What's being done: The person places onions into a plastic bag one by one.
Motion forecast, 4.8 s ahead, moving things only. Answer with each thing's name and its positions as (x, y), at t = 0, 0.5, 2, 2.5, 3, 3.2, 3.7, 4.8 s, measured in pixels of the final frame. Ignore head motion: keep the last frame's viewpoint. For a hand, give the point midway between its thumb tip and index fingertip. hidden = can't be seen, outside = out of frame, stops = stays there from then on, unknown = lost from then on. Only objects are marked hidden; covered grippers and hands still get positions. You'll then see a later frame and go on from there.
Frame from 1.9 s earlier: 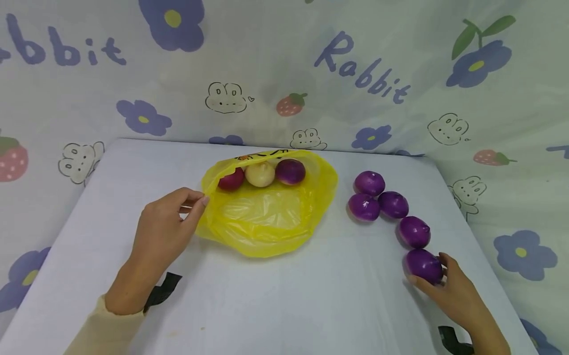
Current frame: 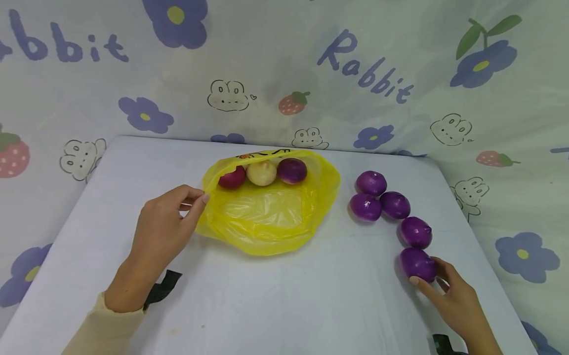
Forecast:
purple onion: (418, 265) (401, 253) (303, 214) (268, 203) (241, 201) (236, 202) (232, 202) (230, 202)
right hand: (415, 270) (397, 258) (297, 218) (262, 205) (231, 201) (225, 202) stops

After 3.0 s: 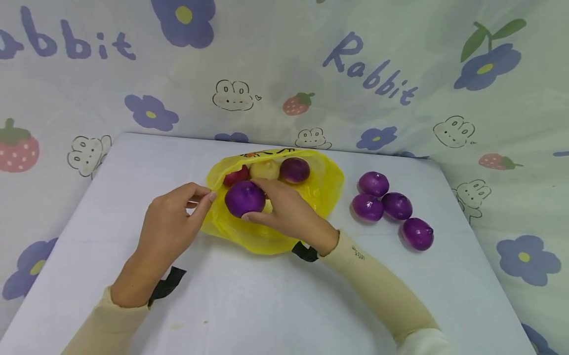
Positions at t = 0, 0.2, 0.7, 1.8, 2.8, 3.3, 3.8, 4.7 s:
purple onion: (245, 200) (240, 201) (236, 201) stops
right hand: (235, 199) (230, 201) (228, 200) (229, 203) (257, 206) (305, 217) (349, 216) (365, 208)

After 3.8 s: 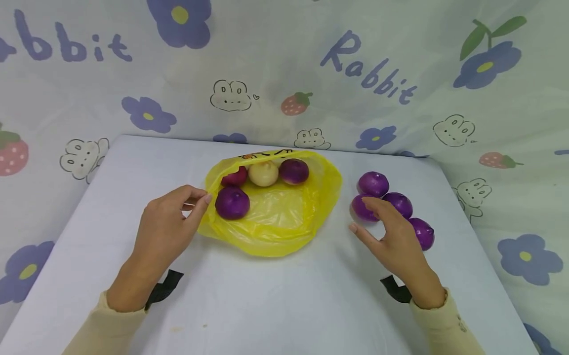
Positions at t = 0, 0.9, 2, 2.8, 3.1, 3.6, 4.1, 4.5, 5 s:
right hand: (349, 217) (364, 209) (362, 209) (361, 210) (362, 211) (361, 213) (361, 216) (363, 217) (355, 218)

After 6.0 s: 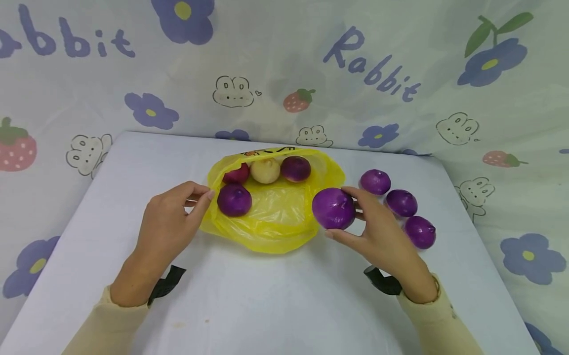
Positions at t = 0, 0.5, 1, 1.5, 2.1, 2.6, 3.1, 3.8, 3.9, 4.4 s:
purple onion: (333, 209) (307, 208) (285, 205) (271, 202) (270, 199) stops
right hand: (324, 214) (298, 212) (277, 207) (262, 205) stops

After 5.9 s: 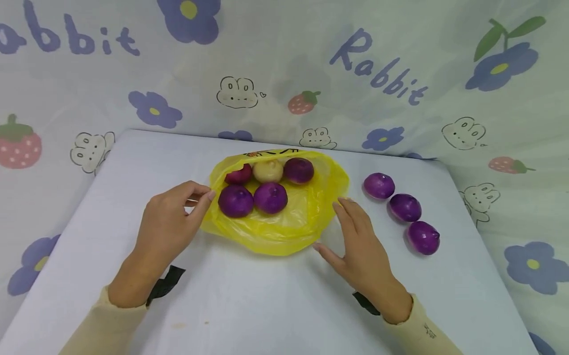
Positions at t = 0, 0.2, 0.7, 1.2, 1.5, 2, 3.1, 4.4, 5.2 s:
purple onion: (423, 238) (423, 238) (423, 238) (423, 238) (423, 238) (423, 238) (425, 235) (373, 214) (328, 201)
right hand: (318, 227) (340, 224) (365, 227) (399, 220) (411, 222) (417, 227) (414, 233) (358, 213) (312, 202)

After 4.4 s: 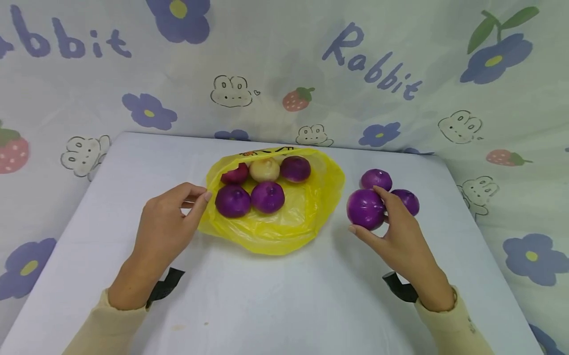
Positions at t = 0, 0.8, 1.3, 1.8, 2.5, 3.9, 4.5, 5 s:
purple onion: (366, 209) (322, 198) (307, 194) (301, 193) stops
right hand: (354, 210) (308, 199) (297, 194) (291, 193) (291, 191) (301, 201) (332, 208) (379, 204)

